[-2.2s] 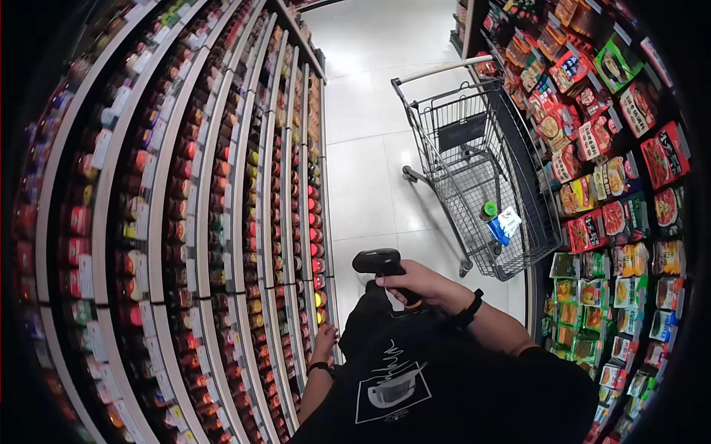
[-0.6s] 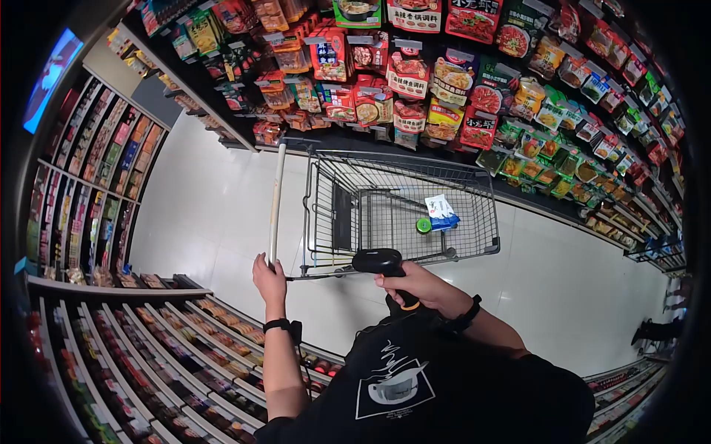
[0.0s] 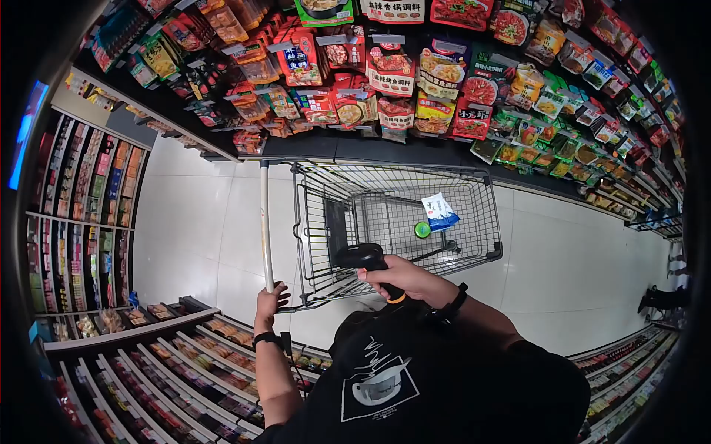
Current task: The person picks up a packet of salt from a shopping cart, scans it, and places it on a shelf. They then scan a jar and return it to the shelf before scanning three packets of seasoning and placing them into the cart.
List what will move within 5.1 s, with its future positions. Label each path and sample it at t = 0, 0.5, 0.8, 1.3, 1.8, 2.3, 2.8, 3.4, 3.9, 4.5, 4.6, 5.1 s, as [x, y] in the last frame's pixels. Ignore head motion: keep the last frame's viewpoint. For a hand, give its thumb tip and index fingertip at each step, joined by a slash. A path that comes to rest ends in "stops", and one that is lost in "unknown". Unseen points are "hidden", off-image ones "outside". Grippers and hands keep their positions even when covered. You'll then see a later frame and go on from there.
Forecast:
black handheld barcode scanner: [367, 260] [341, 280] [346, 319] [399, 359] [502, 372] [542, 354] [542, 325] [493, 272] [484, 270] [492, 292] [494, 292] [508, 305]
wire shopping cart: [383, 225] [384, 222] [382, 219] [381, 221] [378, 214] [377, 208] [378, 217] [381, 217] [369, 219] [365, 208] [367, 207] [377, 211]
left hand: [282, 284]/[282, 284] [278, 278]/[283, 276] [278, 278]/[271, 265] [323, 297]/[328, 284] [398, 292]/[402, 275] [393, 281]/[396, 277] [400, 289]/[400, 279] [382, 286]/[393, 277] [293, 216]/[286, 202] [252, 207]/[248, 212] [253, 206]/[250, 211] [268, 214]/[263, 218]
right hand: [361, 275]/[364, 279] [331, 296]/[333, 296] [335, 332]/[337, 329] [384, 365]/[384, 363] [492, 374]/[488, 369] [535, 357]/[530, 353] [533, 330]/[528, 327] [483, 284]/[481, 280] [472, 280]/[469, 281] [480, 298]/[476, 302] [483, 298]/[478, 302] [497, 311]/[490, 313]

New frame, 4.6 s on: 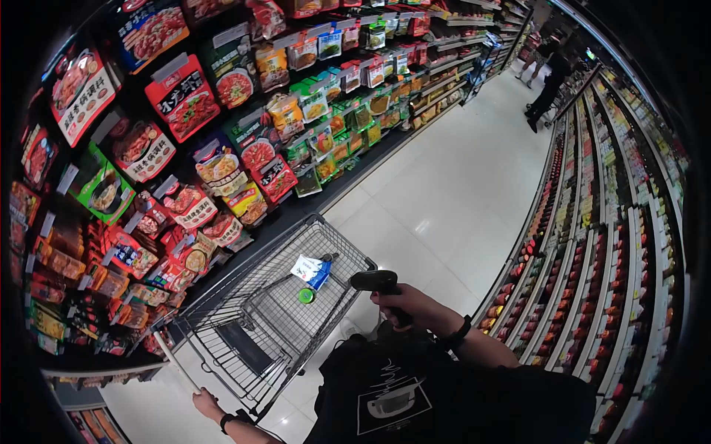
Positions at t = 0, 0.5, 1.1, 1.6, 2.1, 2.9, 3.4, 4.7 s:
black handheld barcode scanner: [380, 285] [400, 281] [487, 256] [522, 252] [532, 254] [527, 229] [522, 216] [550, 215]
wire shopping cart: [272, 311] [284, 305] [313, 287] [343, 270] [361, 257] [386, 221] [388, 209] [392, 205]
left hand: [200, 388]/[202, 393] [213, 384]/[214, 389] [239, 376]/[237, 380] [267, 354]/[267, 358] [281, 323]/[283, 328] [303, 268]/[298, 271] [307, 252]/[299, 257] [300, 241]/[298, 249]
right hand: [375, 298]/[378, 303] [395, 294]/[395, 299] [484, 265]/[479, 269] [519, 259]/[516, 262] [529, 261]/[525, 265] [524, 234]/[521, 239] [520, 220]/[516, 225] [547, 217]/[543, 221]

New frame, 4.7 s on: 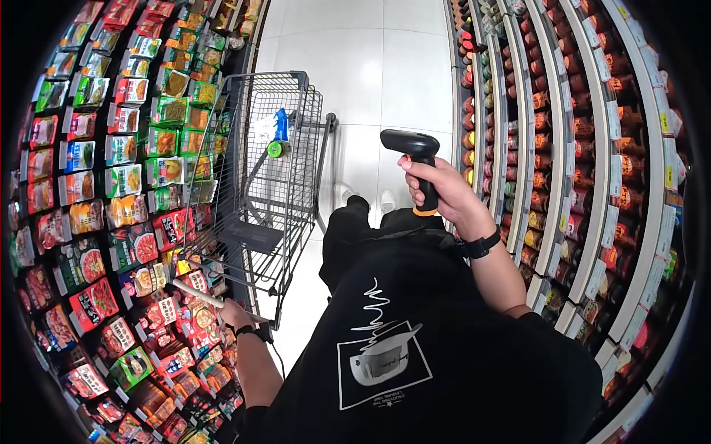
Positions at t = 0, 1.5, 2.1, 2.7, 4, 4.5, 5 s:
black handheld barcode scanner: [414, 149] [317, 9] outside outside outside outside outside
wire shopping cart: [262, 183] [263, 183] [265, 159] [258, 114] [254, 40] [254, 22] [255, 7]
left hand: [226, 299]/[231, 300] [218, 295]/[227, 303] [219, 267]/[225, 273] [217, 205]/[217, 216] [190, 72]/[190, 81] [198, 35]/[182, 39] outside
right hand: [405, 163]/[404, 166] [310, 19]/[316, 26] outside/[304, 1] outside outside outside outside

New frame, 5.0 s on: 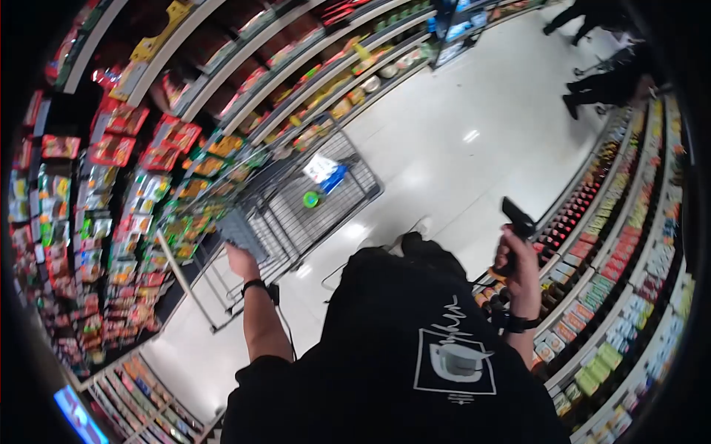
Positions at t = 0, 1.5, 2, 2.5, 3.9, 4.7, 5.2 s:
black handheld barcode scanner: [518, 221] [459, 203] [480, 208] [478, 215] [312, 209] [298, 216] [419, 193]
white and blue salt packet: [325, 172] [325, 172] [325, 172] [332, 172] [268, 217] [277, 214] [322, 177]
left hand: [237, 250]/[229, 240] [328, 201]/[313, 185] [327, 197]/[314, 184] [339, 171]/[334, 171] [240, 205]/[247, 215] [251, 208]/[261, 217] [308, 169]/[311, 168]
right hand: [508, 230]/[504, 231] [448, 215]/[453, 218] [469, 217]/[471, 221] [468, 222]/[470, 226] [308, 231]/[322, 223] [298, 239]/[317, 236] [410, 210]/[408, 208]

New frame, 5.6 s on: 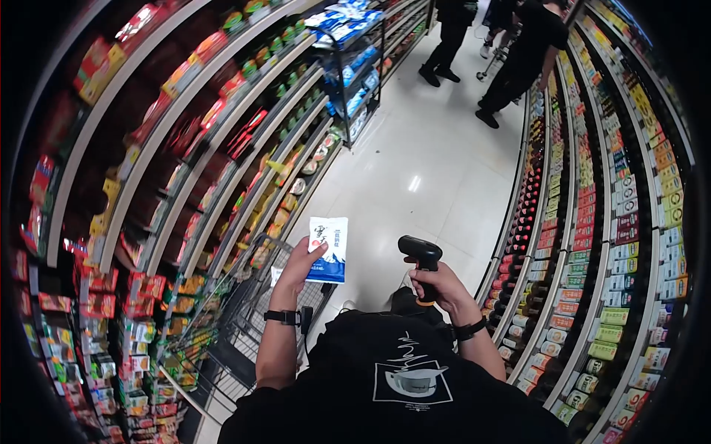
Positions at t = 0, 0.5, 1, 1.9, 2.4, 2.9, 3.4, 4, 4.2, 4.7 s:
black handheld barcode scanner: [422, 254] [481, 202] [451, 130] [393, 35] [396, 16] [387, 19] [363, 38] [352, 132] [334, 159] [246, 208]
white and blue salt packet: [327, 249] [374, 199] [357, 146] [356, 49] [345, 23] [337, 34] [337, 34] hidden hidden hidden
left hand: [326, 244]/[326, 241] [370, 191]/[370, 188] [355, 147]/[351, 141] [362, 49]/[354, 45] [353, 23]/[341, 18] [363, 28]/[351, 22] [357, 127]/[353, 132] [452, 243]/[450, 246] [429, 252]/[427, 255] [384, 304]/[384, 306]
right hand: [412, 272]/[406, 263] [476, 214]/[466, 212] [448, 139]/[442, 141] [391, 41]/[387, 45] [398, 19]/[394, 23] [391, 19]/[387, 25] [373, 38]/[369, 45] [368, 130]/[365, 139] [349, 157]/[348, 165] [255, 208]/[258, 215]

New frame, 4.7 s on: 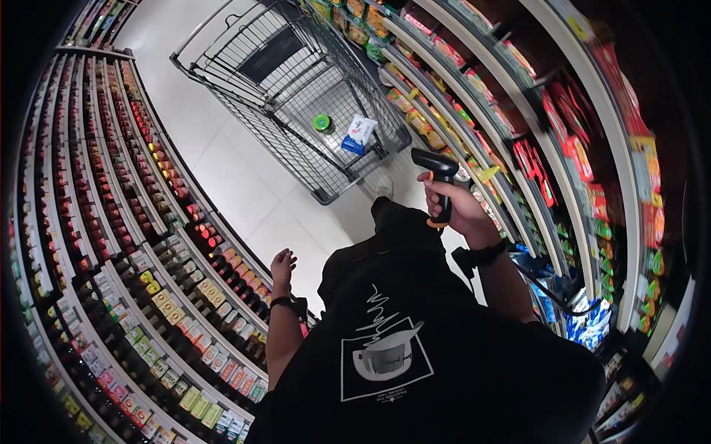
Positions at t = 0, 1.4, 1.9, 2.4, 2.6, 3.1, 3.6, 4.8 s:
black handheld barcode scanner: [437, 169] [392, 167] [453, 193] [481, 222] [482, 218] [462, 201] [349, 157] [298, 106]
white and blue salt packet: [359, 134] [359, 134] [359, 134] [363, 128] [364, 129] [344, 126] [278, 99] [238, 120]
left hand: [289, 252]/[289, 248] [257, 135]/[244, 129] [360, 140]/[354, 135] [371, 140]/[347, 125] [368, 140]/[351, 133] [351, 130]/[350, 124] [267, 91]/[285, 94] [222, 122]/[260, 92]
right hand: [430, 183]/[420, 181] [376, 175]/[373, 174] [440, 201]/[436, 199] [470, 227]/[467, 224] [471, 224]/[468, 221] [450, 209]/[446, 206] [331, 174]/[339, 176] [278, 127]/[292, 127]

